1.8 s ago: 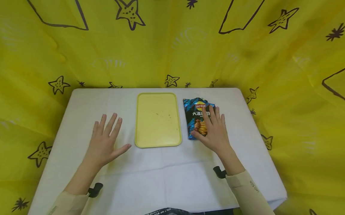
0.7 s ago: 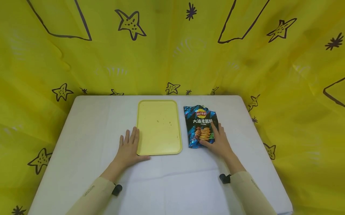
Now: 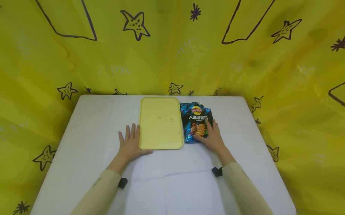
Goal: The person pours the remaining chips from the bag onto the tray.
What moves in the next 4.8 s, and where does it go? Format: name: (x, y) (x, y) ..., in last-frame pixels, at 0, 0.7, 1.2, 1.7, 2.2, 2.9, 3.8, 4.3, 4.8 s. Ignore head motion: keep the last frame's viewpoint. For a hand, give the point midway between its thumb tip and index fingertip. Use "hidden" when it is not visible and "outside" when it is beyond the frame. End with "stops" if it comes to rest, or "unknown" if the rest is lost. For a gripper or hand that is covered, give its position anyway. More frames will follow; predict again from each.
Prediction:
blue chip bag: (199, 125) (198, 122) (199, 122) (201, 122) (203, 122) (205, 124) (208, 115) (202, 114) (193, 117)

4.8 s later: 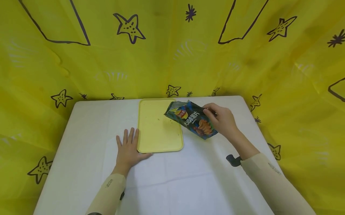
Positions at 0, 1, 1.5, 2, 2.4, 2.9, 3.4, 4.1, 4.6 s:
blue chip bag: (193, 119) (183, 116) (183, 115) (182, 115) (182, 114) (181, 113) stops
right hand: (206, 111) (189, 106) (186, 105) (187, 104) (186, 102) (185, 102) (182, 102) stops

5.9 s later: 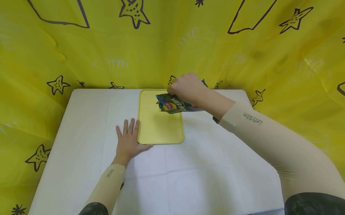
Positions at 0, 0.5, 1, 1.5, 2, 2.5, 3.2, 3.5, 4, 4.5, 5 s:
blue chip bag: (182, 102) (179, 101) (178, 101) (178, 103) (176, 103) (177, 105) stops
right hand: (178, 94) (178, 90) (176, 91) (174, 94) (174, 95) (173, 94) (173, 99) (173, 99) (173, 98) (174, 100) (172, 98)

